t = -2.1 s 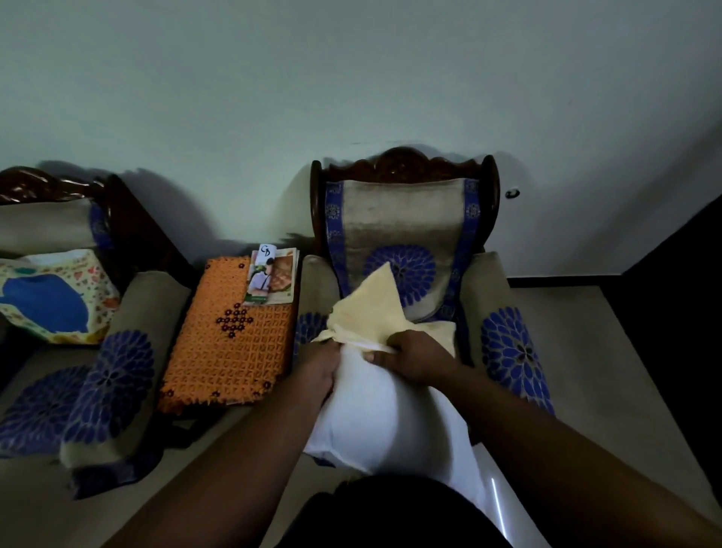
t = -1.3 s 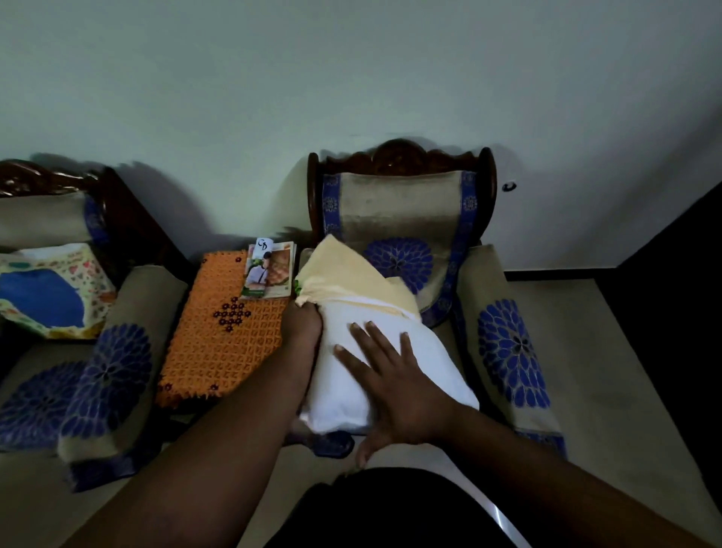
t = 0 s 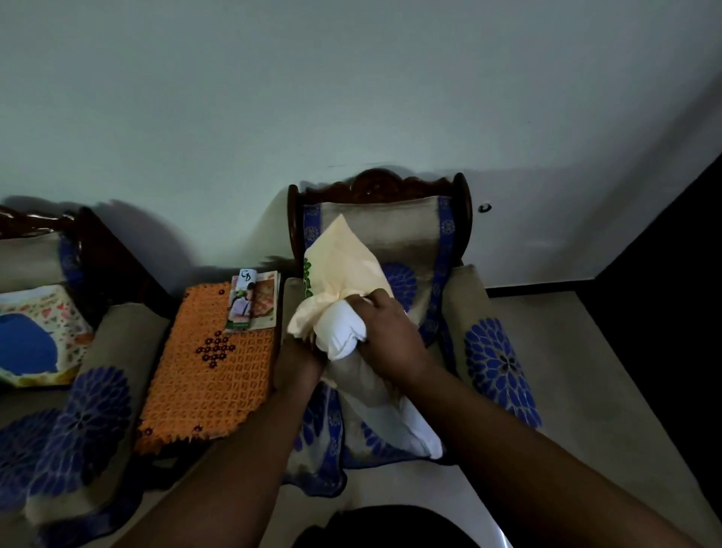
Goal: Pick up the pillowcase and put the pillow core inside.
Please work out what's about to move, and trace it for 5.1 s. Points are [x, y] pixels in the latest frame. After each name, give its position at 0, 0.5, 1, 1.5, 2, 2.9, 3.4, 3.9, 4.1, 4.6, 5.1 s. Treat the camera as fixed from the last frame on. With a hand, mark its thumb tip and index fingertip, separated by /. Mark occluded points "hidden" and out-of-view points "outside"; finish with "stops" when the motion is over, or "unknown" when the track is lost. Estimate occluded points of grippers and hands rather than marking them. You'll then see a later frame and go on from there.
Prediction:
white pillow core: [372, 379] [369, 372] [370, 335] [381, 299] [394, 287] [439, 274] [408, 309] [423, 336] [421, 350] [410, 390] [391, 373]
cream pillowcase with green tree print: [341, 271] [340, 299] [334, 301] [338, 310] [353, 317] [374, 294] [361, 330] [366, 345] [359, 378] [354, 411] [338, 370]
left hand: [315, 350]/[306, 345] [334, 337]/[334, 337] [332, 328]/[317, 302] [373, 393]/[367, 370] [389, 381]/[396, 391] [398, 366]/[392, 342] [367, 288]/[363, 288] [359, 318]/[368, 324] [369, 300]/[381, 314] [363, 331]/[361, 290] [368, 278]/[366, 280]
right hand: [354, 332]/[349, 301] [364, 323]/[386, 285] [371, 336]/[389, 313] [395, 314]/[412, 285] [407, 303]/[427, 279] [413, 300]/[432, 283] [409, 329]/[435, 298] [422, 350]/[444, 321] [403, 313]/[439, 282] [398, 327]/[420, 272] [405, 311]/[406, 269]

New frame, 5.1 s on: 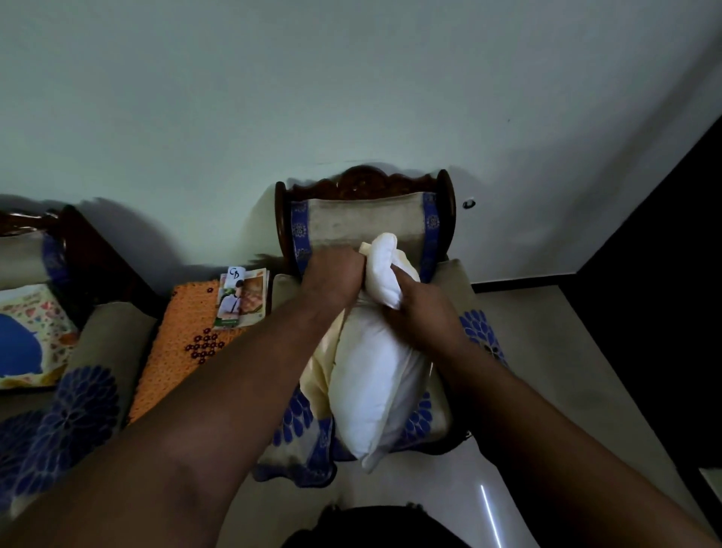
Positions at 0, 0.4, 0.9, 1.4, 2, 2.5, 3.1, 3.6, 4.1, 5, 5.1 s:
white pillow core: [375, 356] [363, 377] [366, 336] [371, 289] [373, 294] [355, 333] [323, 429] [357, 432] [338, 416] hidden hidden
cream pillowcase with green tree print: [324, 356] [322, 348] [369, 254] [327, 280] [339, 321] [363, 409] [368, 453] [398, 437] [349, 448] [357, 433] [368, 441]
left hand: [352, 267]/[350, 269] [372, 263]/[366, 257] [327, 317]/[293, 279] [341, 324]/[348, 308] [354, 339]/[360, 327] [360, 358]/[333, 367] [360, 412]/[364, 407] [382, 391]/[384, 398] [365, 404]/[362, 395] unknown
right hand: [387, 297]/[388, 257] [367, 319]/[369, 294] [389, 273]/[391, 278] [347, 336]/[399, 310] [368, 336]/[396, 339] [353, 370]/[369, 383] [365, 383]/[387, 389] [373, 390]/[400, 402] [366, 424]/[392, 425] [355, 410]/[373, 412] [346, 417]/[367, 416]

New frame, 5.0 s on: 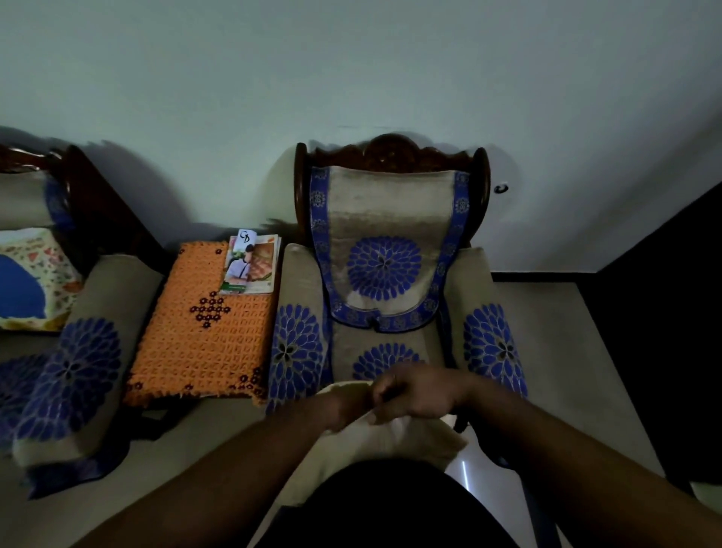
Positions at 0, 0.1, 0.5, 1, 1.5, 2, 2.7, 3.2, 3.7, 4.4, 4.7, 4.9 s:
white pillow core: hidden hidden hidden hidden [421, 390] [395, 397] [394, 407] [387, 410] [373, 352] [387, 307] [397, 318] [404, 318]
cream pillowcase with green tree print: [372, 438] [379, 441] [383, 434] [378, 407] [386, 438] [377, 439] [381, 442] [401, 410] [388, 344] [392, 364] [401, 381] [390, 373]
right hand: [372, 414]/[390, 417] [362, 421]/[384, 422] [380, 399]/[399, 401] [392, 348]/[422, 357] [434, 397]/[430, 393] [405, 376]/[407, 378] [394, 376]/[393, 379] [382, 372]/[397, 381] [402, 306]/[408, 325] [413, 304]/[411, 320] [411, 317]/[420, 330] [412, 325]/[419, 324]

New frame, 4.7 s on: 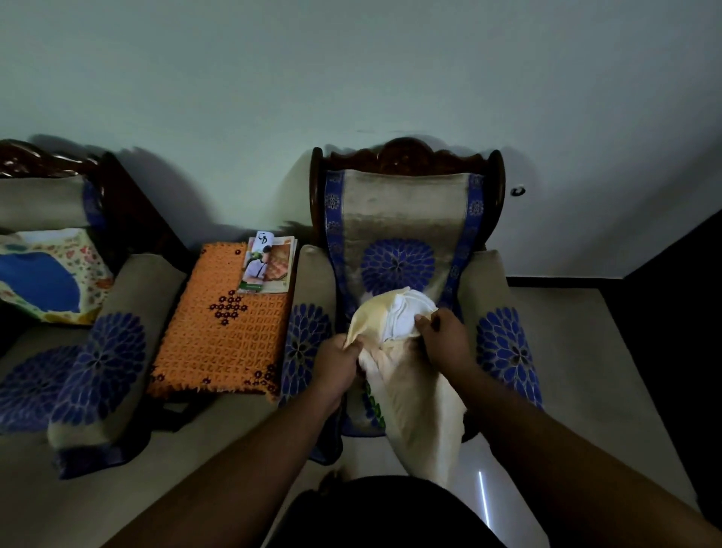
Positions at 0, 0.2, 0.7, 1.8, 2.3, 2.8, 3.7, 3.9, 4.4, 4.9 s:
white pillow core: [404, 316] [411, 317] [402, 307] [392, 339] [392, 316] [367, 277] [371, 292] [362, 286] [354, 309] [384, 237]
cream pillowcase with green tree print: [406, 379] [396, 370] [383, 375] [360, 405] [362, 374] [302, 285] [362, 348] [357, 339] [308, 309] [318, 327]
left hand: [362, 337]/[367, 346] [365, 334]/[372, 341] [352, 326]/[360, 330] [372, 349]/[364, 343] [365, 306]/[366, 307] [356, 256]/[357, 242] [359, 275]/[356, 261] [349, 257]/[353, 254] [350, 264]/[353, 251] [342, 243]/[348, 229]
right hand: [418, 316]/[427, 329] [419, 324]/[425, 323] [390, 331]/[391, 331] [379, 361]/[380, 366] [393, 324]/[393, 333] [377, 265]/[370, 278] [384, 280]/[367, 268] [364, 278]/[362, 256] [348, 288]/[356, 267] [348, 286]/[349, 249]

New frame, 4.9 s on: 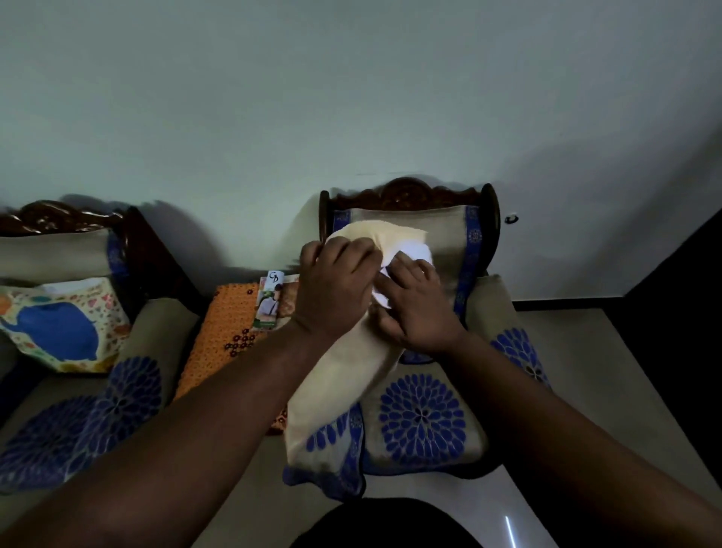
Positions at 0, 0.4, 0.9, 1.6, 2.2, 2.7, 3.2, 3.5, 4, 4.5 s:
white pillow core: [404, 260] [399, 255] [366, 264] [370, 292] [382, 299] [384, 319] [421, 320] [408, 332] [378, 338] [384, 337]
cream pillowcase with green tree print: [350, 345] [329, 316] [346, 371] [350, 385] [346, 373] [358, 398] [377, 374] [376, 381] [354, 390] [362, 395]
left hand: [368, 266]/[373, 254] [378, 286]/[391, 276] [352, 271]/[328, 233] [335, 304]/[343, 316] [337, 302]/[325, 311] [347, 329]/[334, 345] [366, 340]/[364, 340] [367, 345]/[358, 351] [357, 345]/[348, 348] [359, 338]/[349, 341]
right hand: [374, 305]/[371, 274] [334, 303]/[348, 273] [363, 283]/[351, 274] [355, 307]/[366, 330] [385, 306]/[380, 317] [399, 314]/[392, 319] [404, 327]/[399, 339] [422, 328]/[415, 340] [385, 333]/[388, 343] [388, 341]/[391, 352]

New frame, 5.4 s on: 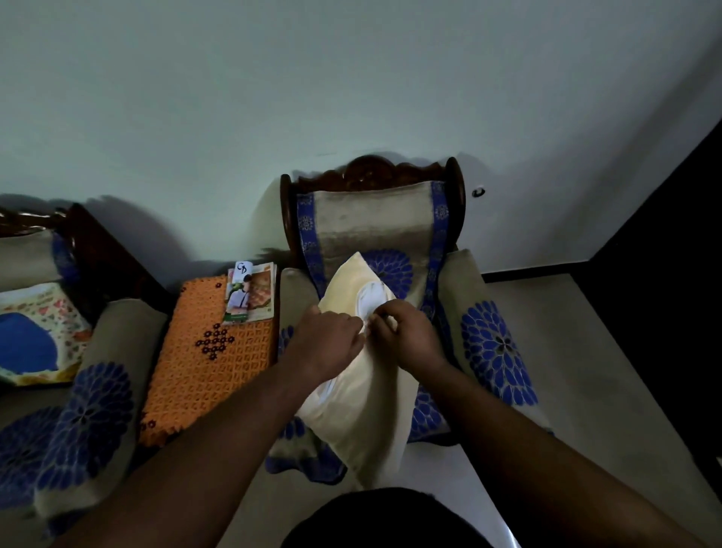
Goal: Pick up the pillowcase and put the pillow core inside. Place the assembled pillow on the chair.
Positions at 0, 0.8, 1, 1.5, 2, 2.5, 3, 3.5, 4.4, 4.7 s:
white pillow core: [370, 303] [361, 318] [359, 317] [359, 306] hidden hidden hidden hidden hidden hidden
cream pillowcase with green tree print: [363, 373] [354, 369] [345, 371] [349, 376] [335, 320] [386, 278] [383, 271] [385, 273] [376, 278] [375, 274]
left hand: [364, 328]/[352, 331] [349, 349]/[330, 355] [345, 346]/[333, 349] [357, 339]/[354, 335] [332, 280]/[311, 273] [361, 231]/[353, 232] [355, 251]/[340, 255] [347, 264]/[341, 265] [369, 275]/[339, 253] [362, 260]/[329, 252]
right hand: [375, 318]/[374, 320] [394, 298]/[394, 304] [372, 313]/[380, 308] [351, 319]/[356, 329] [370, 284]/[369, 295] [397, 234]/[399, 244] [403, 259]/[411, 247] [412, 252]/[424, 249] [393, 278]/[404, 251] [394, 264]/[413, 249]

